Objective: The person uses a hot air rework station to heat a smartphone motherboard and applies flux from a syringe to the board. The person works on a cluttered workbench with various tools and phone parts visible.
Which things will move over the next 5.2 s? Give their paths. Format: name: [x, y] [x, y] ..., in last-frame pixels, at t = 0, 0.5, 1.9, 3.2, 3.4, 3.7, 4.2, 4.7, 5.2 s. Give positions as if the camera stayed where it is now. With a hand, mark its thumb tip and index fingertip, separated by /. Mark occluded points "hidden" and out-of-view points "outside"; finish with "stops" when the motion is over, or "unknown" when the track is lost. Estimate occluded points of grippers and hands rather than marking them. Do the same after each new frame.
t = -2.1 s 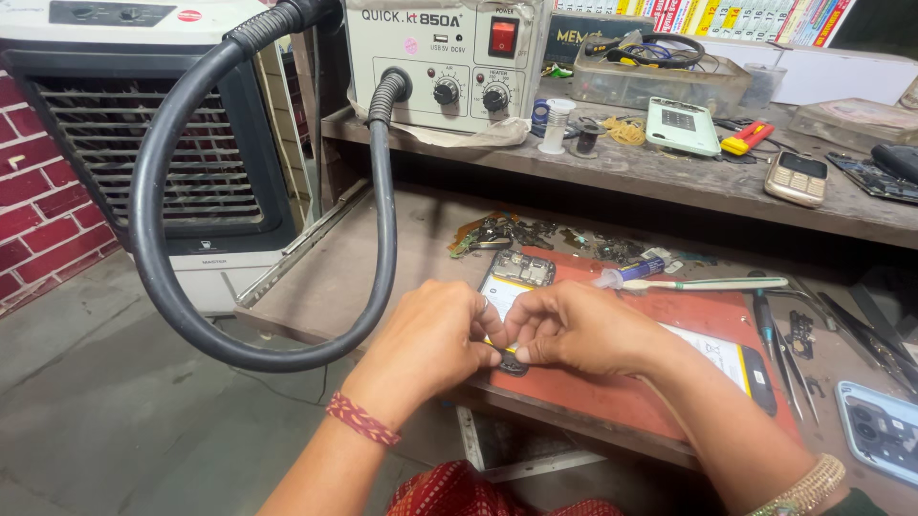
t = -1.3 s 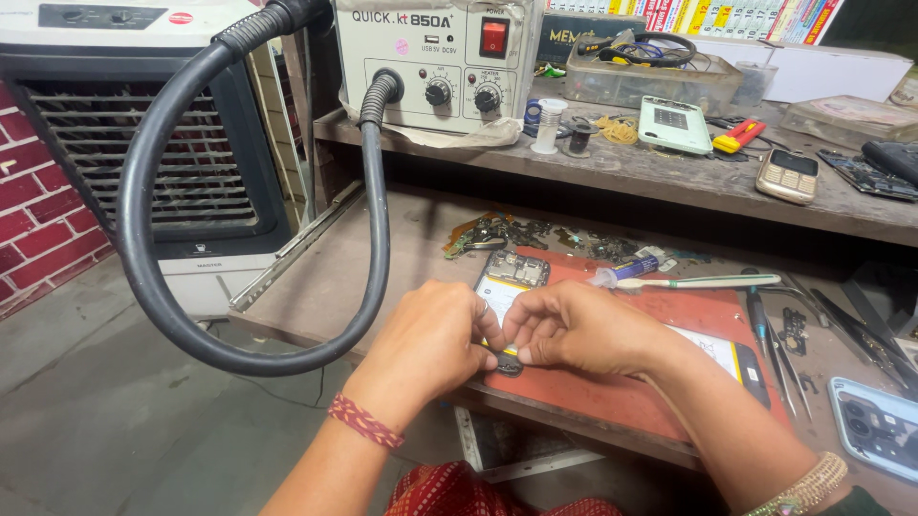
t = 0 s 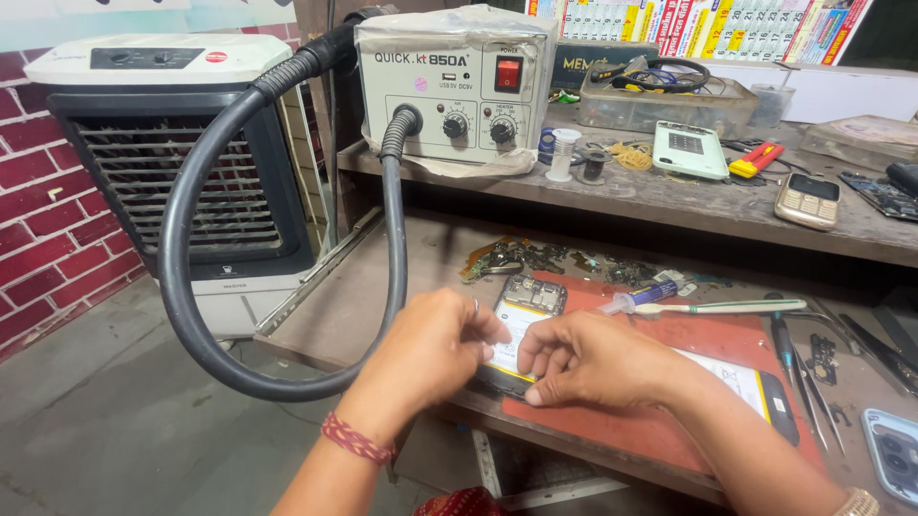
left hand: [487, 350]/[499, 336] [480, 372]/[500, 365] [488, 368]/[499, 354] [499, 392]/[501, 370] [502, 392]/[504, 369] [500, 390]/[502, 367] [492, 346]/[504, 332] [587, 324]/[582, 316] [628, 396]/[647, 335]
right hand: [530, 405]/[529, 383] [531, 400]/[532, 383] [535, 362]/[534, 367] [535, 401]/[535, 385] [536, 400]/[536, 384] [537, 395]/[532, 381] [543, 364]/[535, 371] [638, 321]/[615, 309] [715, 354]/[694, 335]

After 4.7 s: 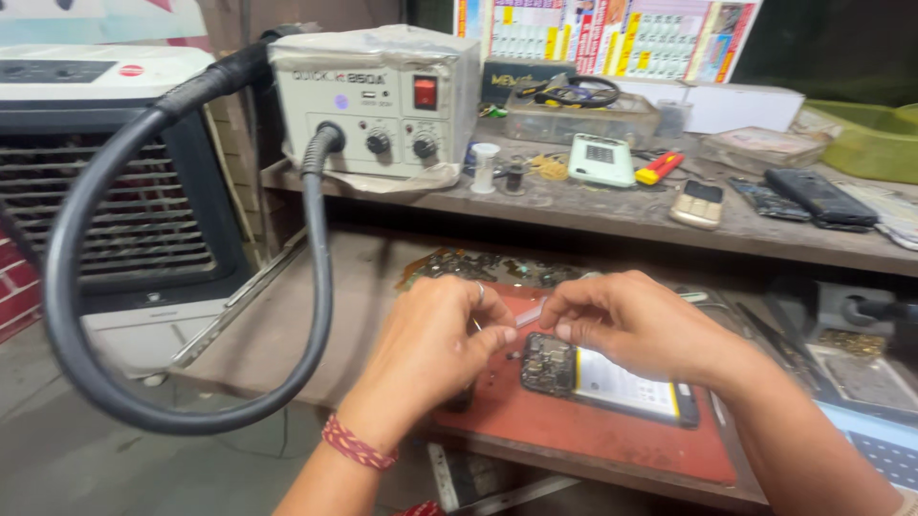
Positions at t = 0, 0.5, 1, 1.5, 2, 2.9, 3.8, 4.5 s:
dark blue soldering iron: [897, 312] [897, 312] [897, 312] [897, 312] [897, 312] [897, 312] [897, 312] outside
left hand: [507, 337]/[504, 329] [554, 400]/[569, 341] [560, 394]/[586, 343] [564, 411]/[582, 348] [559, 412]/[570, 348] [557, 404]/[560, 358] [725, 314]/[723, 310] [745, 328]/[739, 316]
right hand: [553, 330]/[535, 320] [627, 355]/[610, 338] [613, 365]/[583, 346] [609, 369]/[572, 337] [615, 374]/[577, 339] [618, 372]/[597, 351] [884, 359]/outside outside

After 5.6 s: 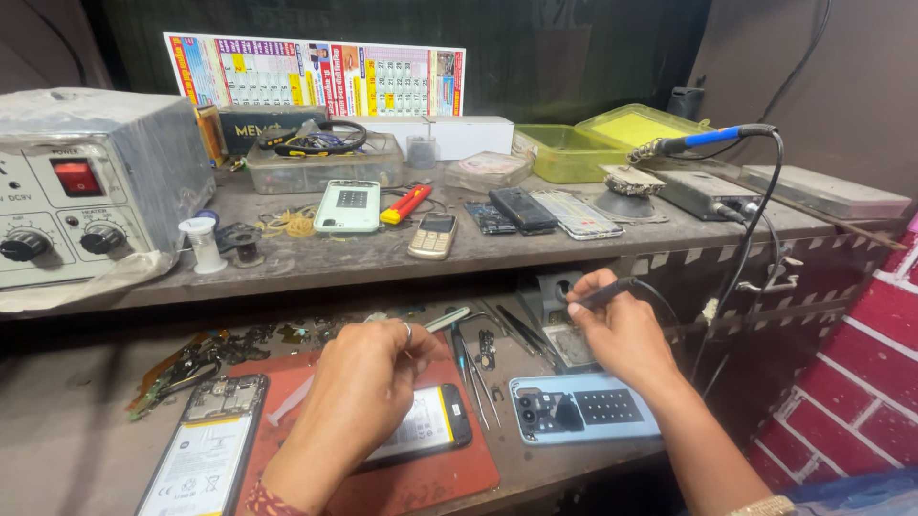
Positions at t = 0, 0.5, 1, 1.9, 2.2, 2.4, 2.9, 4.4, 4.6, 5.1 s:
dark blue soldering iron: [598, 294] [603, 261] [537, 252] [428, 294] [439, 283] [441, 280] [429, 293] [432, 310] [435, 310] [443, 310]
opened phone with exposed motherboard: [406, 426] [406, 426] [406, 426] [389, 431] [413, 422] [427, 421] [427, 419] [415, 416] stops
left hand: [410, 356]/[435, 349] [401, 367]/[404, 354] [362, 392]/[358, 370] [300, 495]/[321, 394] [334, 487]/[339, 376] [355, 483]/[351, 370] [368, 483]/[363, 372] [383, 468]/[364, 361] [381, 470]/[360, 361] [384, 470]/[354, 358]
right hand: [573, 308]/[579, 294] [573, 268]/[593, 241] [520, 257]/[518, 249] [404, 312]/[415, 277] [416, 300]/[425, 274] [420, 300]/[422, 286] [404, 319]/[409, 301] [410, 328]/[413, 311] [415, 327]/[418, 310] [423, 322]/[426, 316]

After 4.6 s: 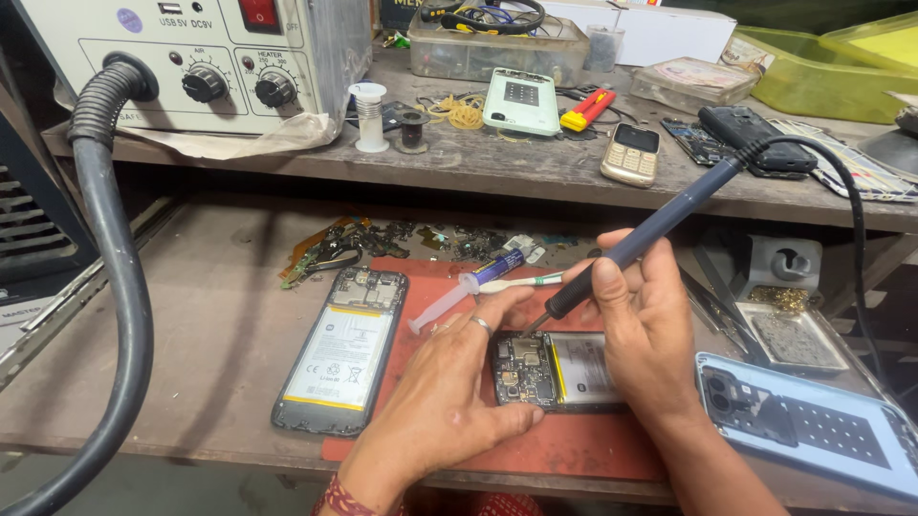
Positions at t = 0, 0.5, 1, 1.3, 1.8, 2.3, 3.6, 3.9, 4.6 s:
left hand: [532, 418]/[525, 288] [532, 418]/[516, 283] [535, 419]/[518, 283] [535, 419]/[517, 283] [538, 418]/[519, 282] [539, 418]/[521, 283] [541, 411]/[524, 287] [542, 403]/[524, 285] [501, 347]/[521, 286]

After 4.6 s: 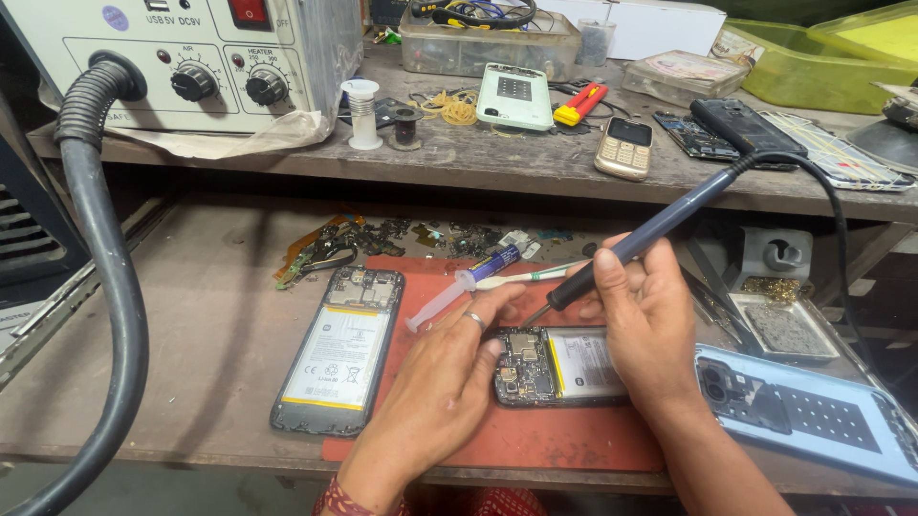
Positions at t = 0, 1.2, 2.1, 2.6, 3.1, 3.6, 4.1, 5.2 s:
dark blue soldering iron: [630, 247] [627, 248] [660, 204] [675, 99] [649, 67] [653, 84] [648, 101] [640, 119]
white solder wire spool: [363, 115] [363, 115] [363, 115] [363, 115] [365, 85] [361, 108] [405, 152] [435, 157]
left hand: [496, 343]/[515, 281] [492, 356]/[517, 278] [478, 325]/[489, 231] [345, 150]/[346, 91] [345, 116]/[362, 39] [340, 110]/[358, 73] [416, 155]/[395, 134] [454, 163]/[422, 143]
right hand: [603, 253]/[603, 251] [593, 258]/[601, 250] [638, 201]/[621, 202] [658, 85]/[616, 103] [632, 52]/[596, 67] [639, 68]/[598, 86] [634, 88]/[597, 98] [631, 103]/[594, 117]

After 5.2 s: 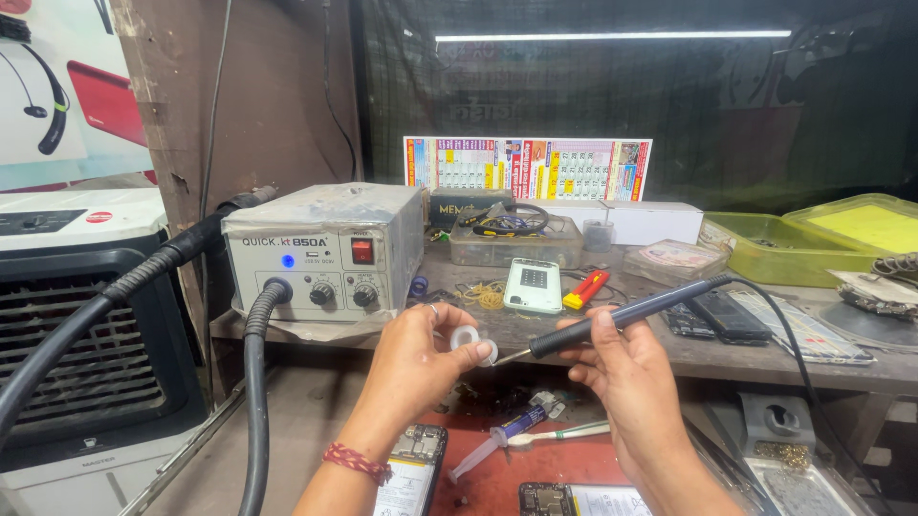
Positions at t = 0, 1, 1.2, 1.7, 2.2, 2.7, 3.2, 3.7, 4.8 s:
dark blue soldering iron: [614, 321] [613, 323] [612, 321] [616, 326] [633, 320] [632, 346] [643, 398] [644, 407] [635, 407]
white solder wire spool: [475, 345] [474, 348] [474, 348] [455, 328] [432, 314] [435, 323] stops
left hand: [487, 349]/[467, 334] [485, 351]/[467, 336] [487, 351]/[468, 335] [465, 327]/[451, 310] [426, 309]/[432, 287] [452, 338]/[454, 329] [525, 492]/[544, 466] [525, 500]/[546, 481] [525, 496]/[542, 477]
right hand: [603, 312]/[584, 316] [601, 315]/[583, 321] [602, 314]/[584, 319] [604, 317]/[586, 323] [623, 315]/[601, 314] [627, 338]/[608, 342] [632, 400]/[621, 403] [631, 411]/[623, 414] [620, 410]/[614, 416]

